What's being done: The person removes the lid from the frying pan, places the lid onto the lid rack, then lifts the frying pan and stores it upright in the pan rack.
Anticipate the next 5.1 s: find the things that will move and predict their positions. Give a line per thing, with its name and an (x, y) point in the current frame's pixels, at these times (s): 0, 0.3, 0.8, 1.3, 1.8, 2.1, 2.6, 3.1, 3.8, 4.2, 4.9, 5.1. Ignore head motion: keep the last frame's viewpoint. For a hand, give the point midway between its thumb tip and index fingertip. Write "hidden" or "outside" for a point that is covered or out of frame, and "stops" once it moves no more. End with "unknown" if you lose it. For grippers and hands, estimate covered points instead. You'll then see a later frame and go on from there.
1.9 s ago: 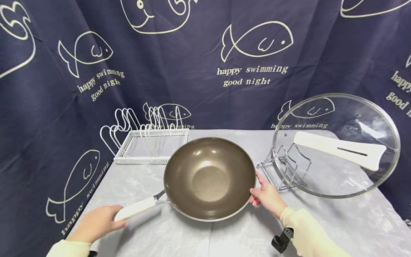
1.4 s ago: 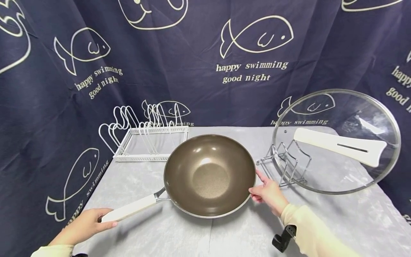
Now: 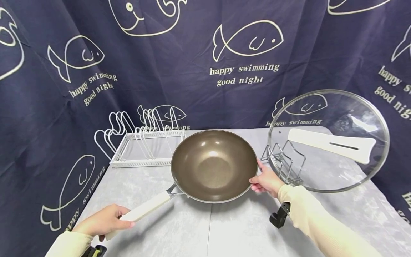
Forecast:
white frying pan with brown interior: (211, 169) (212, 168) (214, 166) (215, 162) (215, 161) (216, 159) (217, 156) (217, 154) (217, 151) stops
left hand: (137, 227) (141, 231) (152, 235) (167, 235) (179, 226) (186, 226) (198, 224) (209, 223) (224, 218) (231, 218) (234, 213) (229, 209)
right hand: (258, 172) (255, 179) (256, 176) (257, 170) (255, 172) (257, 168) (258, 160) (255, 162) (255, 158) (255, 157) (244, 179) (240, 190)

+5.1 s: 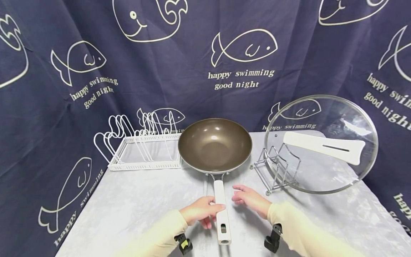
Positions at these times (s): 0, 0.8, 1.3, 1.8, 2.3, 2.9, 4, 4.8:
left hand: (227, 210) (229, 188) (228, 185) (229, 186) stops
right hand: (238, 191) (222, 212) (216, 214) (214, 218) stops

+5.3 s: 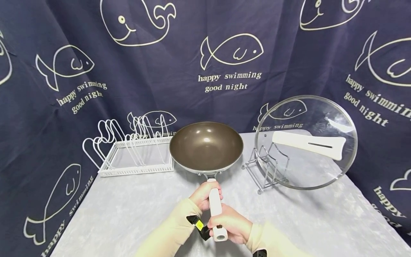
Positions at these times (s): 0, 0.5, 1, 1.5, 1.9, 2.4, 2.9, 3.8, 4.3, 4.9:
white frying pan with brown interior: (207, 153) (206, 153) (205, 150) (205, 147) (206, 143) (204, 139) (202, 138) (194, 132) (189, 126) (187, 121)
left hand: (224, 189) (222, 190) (223, 189) (223, 187) (223, 185) (222, 182) (223, 182) (219, 177) (217, 178) (215, 178)

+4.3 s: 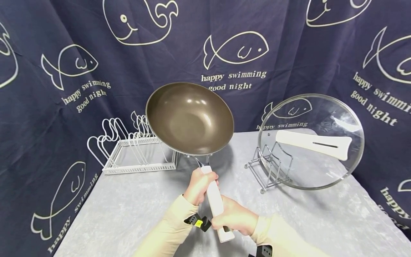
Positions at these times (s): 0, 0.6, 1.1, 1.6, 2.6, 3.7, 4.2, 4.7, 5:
white frying pan with brown interior: (191, 125) (190, 120) (187, 117) (176, 114) (156, 104) (114, 90) (115, 89) (118, 82) (126, 84)
left hand: (219, 177) (217, 177) (212, 176) (205, 175) (189, 172) (170, 164) (168, 163) (164, 165) (160, 167)
right hand: (216, 220) (214, 223) (210, 223) (208, 223) (199, 222) (186, 201) (181, 193) (174, 194) (167, 200)

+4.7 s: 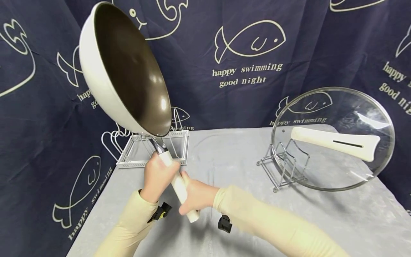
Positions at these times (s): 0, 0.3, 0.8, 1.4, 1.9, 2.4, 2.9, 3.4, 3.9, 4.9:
white frying pan with brown interior: (127, 79) (136, 80) (139, 86) (148, 91) (153, 98) (155, 103) (156, 108) (160, 113) (163, 121) (167, 123)
left hand: (174, 163) (170, 165) (168, 166) (169, 167) (172, 168) (175, 170) (178, 173) (181, 176) (183, 181) (185, 179)
right hand: (184, 192) (177, 198) (172, 202) (170, 201) (172, 203) (176, 206) (179, 208) (182, 211) stops

